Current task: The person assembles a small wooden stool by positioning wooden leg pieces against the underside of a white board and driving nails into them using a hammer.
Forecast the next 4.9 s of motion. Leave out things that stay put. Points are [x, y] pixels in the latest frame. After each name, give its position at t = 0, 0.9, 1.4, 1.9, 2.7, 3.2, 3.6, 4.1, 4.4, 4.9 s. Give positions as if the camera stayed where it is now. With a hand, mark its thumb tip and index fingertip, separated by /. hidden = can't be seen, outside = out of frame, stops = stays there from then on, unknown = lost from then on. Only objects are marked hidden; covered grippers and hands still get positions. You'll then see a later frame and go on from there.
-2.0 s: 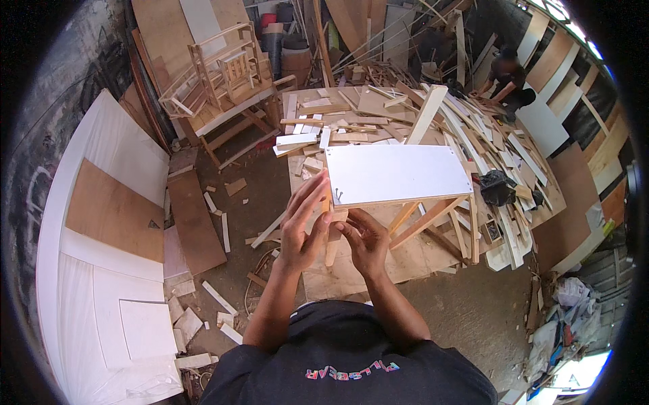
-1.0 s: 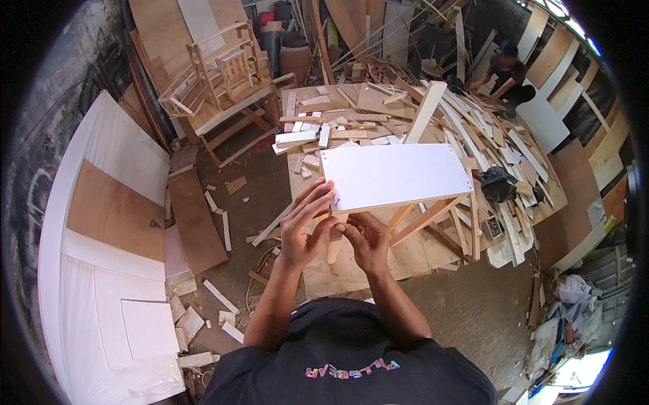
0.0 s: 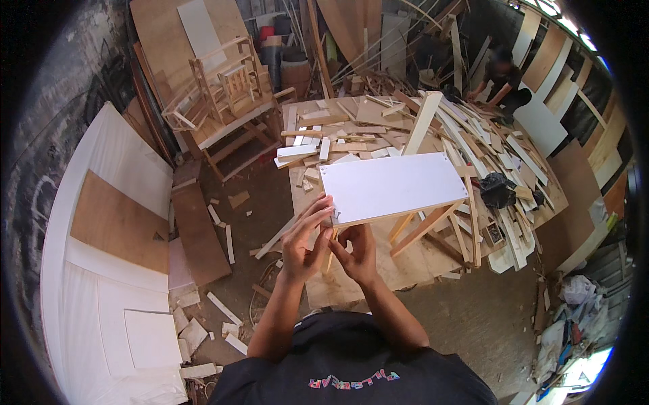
small wooden stool with white top: [393, 187] [392, 186] [391, 189] [389, 188] [392, 188] [391, 191] [391, 192] [394, 191] [385, 192] [373, 193]
left hand: [329, 228]/[330, 208] [337, 228]/[331, 207] [333, 233]/[326, 212] [334, 233]/[327, 211] [338, 235]/[330, 211] [338, 238]/[329, 217] [337, 238]/[331, 218] [339, 236]/[329, 219] [329, 237]/[316, 221] [298, 240]/[288, 222]
right hand: [326, 241]/[342, 223] [330, 238]/[345, 225] [326, 242]/[339, 229] [327, 243]/[340, 229] [329, 245]/[342, 232] [330, 248]/[343, 235] [330, 248]/[343, 235] [330, 251]/[343, 235] [325, 254]/[338, 234] [427, 248]/[430, 245]

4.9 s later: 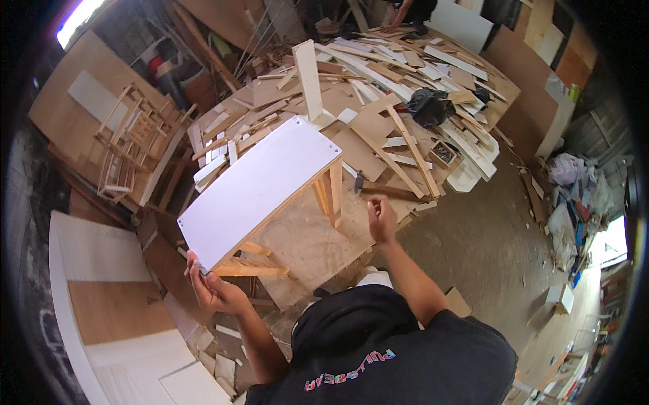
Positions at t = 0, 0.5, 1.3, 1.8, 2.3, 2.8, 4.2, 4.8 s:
small wooden stool with white top: [260, 190] [253, 188] [236, 203] [242, 208] [235, 211] [237, 201] [242, 210] [248, 207]
claw hammer with wooden handle: [383, 188] [376, 183] [273, 194] [228, 220] [236, 190] [230, 245] [222, 207] [215, 217]
left hand: [204, 273]/[193, 259] [208, 270]/[198, 258] [215, 260]/[211, 252] [220, 255]/[212, 249] [221, 253]/[217, 244] [222, 255]/[218, 246] [248, 269]/[217, 253] [248, 263]/[224, 248]
right hand: [368, 205]/[371, 200] [383, 189]/[385, 182] [305, 207]/[296, 187] [273, 231]/[218, 198] [265, 219]/[228, 169] [267, 256]/[224, 220] [245, 249]/[245, 199] [242, 259]/[249, 213]

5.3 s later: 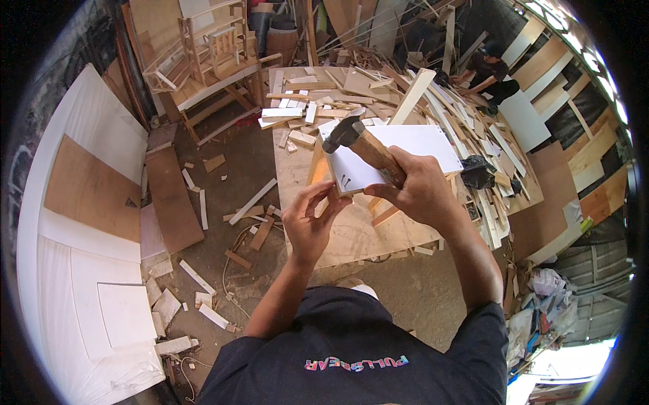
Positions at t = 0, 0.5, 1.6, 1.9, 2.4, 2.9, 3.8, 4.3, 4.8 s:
claw hammer with wooden handle: [372, 153] [367, 157] [360, 165] [360, 166] [374, 174] [386, 210] [382, 222] [383, 221] [381, 237]
left hand: [344, 200]/[330, 182] [340, 198]/[330, 184] [293, 155]/[298, 140] [327, 133]/[339, 132] [334, 136]/[343, 135] [338, 136]/[343, 133] [355, 150]/[368, 158] [374, 170]/[407, 155] [377, 178]/[406, 161]
right hand: [367, 195]/[380, 149] [365, 193]/[378, 150] [362, 199]/[376, 158] [361, 199]/[376, 159] [364, 200]/[376, 178] [331, 212]/[370, 202] [338, 205]/[371, 208] [341, 201]/[375, 209] [344, 208]/[370, 216]

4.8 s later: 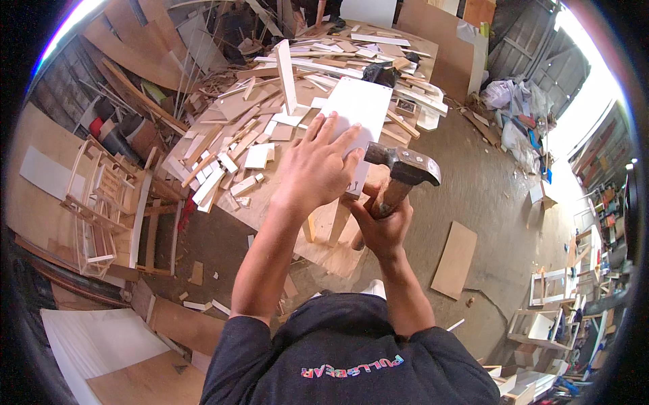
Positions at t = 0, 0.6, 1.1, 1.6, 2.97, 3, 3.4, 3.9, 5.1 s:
claw hammer with wooden handle: [394, 190] [393, 187] [394, 192] [391, 187] [391, 190] [391, 190] [384, 192] [382, 199] [437, 177]
left hand: [348, 156]/[354, 123] [348, 150]/[352, 119] [359, 154]/[358, 123] [358, 161]/[360, 126] [351, 153]/[359, 128] [350, 152]/[358, 129] [356, 164]/[357, 131] [354, 159]/[358, 130] [369, 135]/[354, 111]
right hand: [349, 200]/[371, 186] [343, 198]/[368, 177] [350, 201]/[372, 185] [347, 202]/[366, 181] [349, 203]/[368, 182] [349, 203]/[368, 182] [352, 204]/[365, 186] [350, 202]/[362, 189] [427, 202]/[435, 193]

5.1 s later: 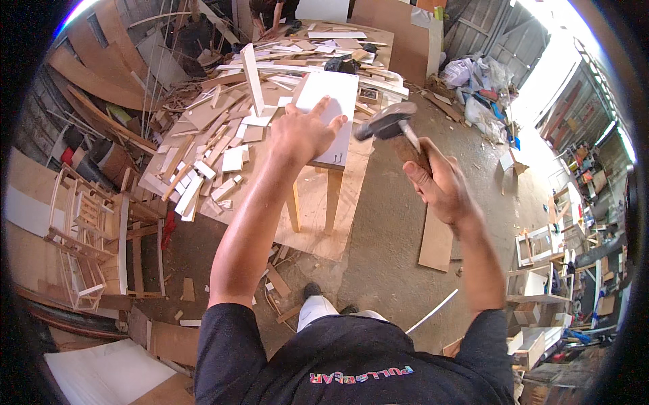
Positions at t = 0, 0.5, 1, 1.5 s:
claw hammer with wooden handle: [408, 141] [407, 119] [424, 93] [420, 125]
right hand: [403, 162]/[408, 157] [398, 150]/[411, 143] [412, 122]/[424, 127] [382, 148]/[396, 137]

